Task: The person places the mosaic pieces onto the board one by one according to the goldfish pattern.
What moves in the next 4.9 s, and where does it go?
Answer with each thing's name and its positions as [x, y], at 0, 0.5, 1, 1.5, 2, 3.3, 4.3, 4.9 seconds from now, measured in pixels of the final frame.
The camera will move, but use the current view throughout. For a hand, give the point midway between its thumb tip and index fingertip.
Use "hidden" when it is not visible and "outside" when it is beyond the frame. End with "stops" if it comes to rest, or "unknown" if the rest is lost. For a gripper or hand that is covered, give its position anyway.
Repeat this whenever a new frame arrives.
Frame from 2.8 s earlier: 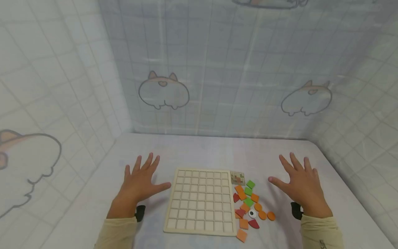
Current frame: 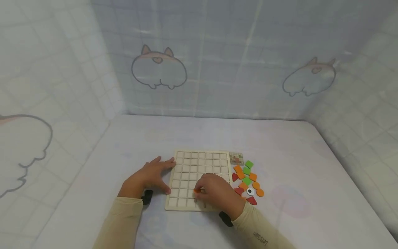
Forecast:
orange round tile: [197, 192] hidden hidden hidden hidden [182, 194] stops
red quarter-circle tile: [239, 192] [239, 192] [239, 192] [239, 192] [239, 192] [241, 190] [199, 192] [192, 194]
right hand: [190, 196] [184, 200] [184, 198] [180, 195] [174, 198] [230, 195] [192, 197] [184, 199]

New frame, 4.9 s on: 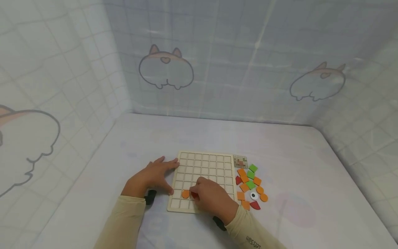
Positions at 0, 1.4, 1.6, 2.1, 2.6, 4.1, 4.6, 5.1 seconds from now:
orange round tile: [264, 197] [264, 197] [264, 197] [252, 185] [194, 189] [179, 184] stops
right hand: [187, 200] [256, 198] [258, 201] [241, 189] [187, 193] [211, 174] [253, 188] [257, 192]

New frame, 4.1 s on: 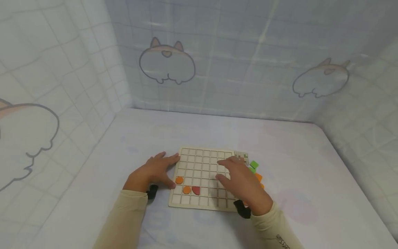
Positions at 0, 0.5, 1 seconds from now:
right hand: [211, 171] [254, 185] [257, 189]

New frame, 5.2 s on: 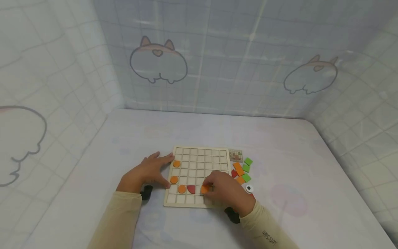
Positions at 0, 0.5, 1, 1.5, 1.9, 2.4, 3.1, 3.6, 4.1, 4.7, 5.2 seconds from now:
orange square tile: [240, 209] [240, 209] [240, 209] [240, 209] [238, 207] [239, 208] [215, 193] [208, 190] stops
red quarter-circle tile: [251, 197] [251, 197] [251, 197] [251, 197] [251, 197] [251, 197] [251, 197] [251, 197] [250, 197] [250, 196] [238, 190]
right hand: [201, 192] [193, 194] [217, 187] [236, 202] [232, 212] [235, 214] [210, 197] [200, 195] [226, 191] [243, 204] [231, 196]

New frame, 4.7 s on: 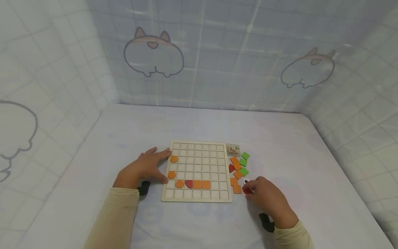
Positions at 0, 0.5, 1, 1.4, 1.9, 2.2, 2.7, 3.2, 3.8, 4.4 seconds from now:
red quarter-circle tile: [248, 190] [236, 184] [216, 184] stops
orange square tile: [237, 190] [237, 190] [237, 190] [237, 190] [237, 190] [237, 189] [225, 179] [206, 177] stops
right hand: [241, 198] [229, 190] [209, 188] [209, 187] [231, 194] [231, 195] [219, 185] [199, 181] [200, 180] [222, 176]

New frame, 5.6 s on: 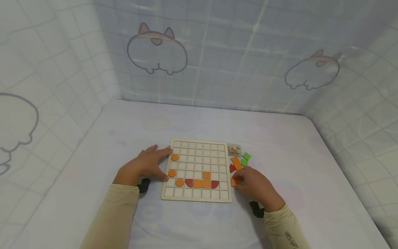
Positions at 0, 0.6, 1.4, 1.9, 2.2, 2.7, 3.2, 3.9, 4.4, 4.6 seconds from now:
orange square tile: [234, 182] [205, 179] [198, 176] [199, 176] [199, 176] [199, 176] [199, 176] hidden hidden hidden
white round eye tile with black dot: [248, 182] [248, 182] [248, 182] [248, 182] [248, 182] [247, 183] [237, 179] [189, 175] stops
right hand: [229, 185] [199, 181] [190, 179] [218, 176] [243, 184] [241, 187] [230, 183] [181, 180] stops

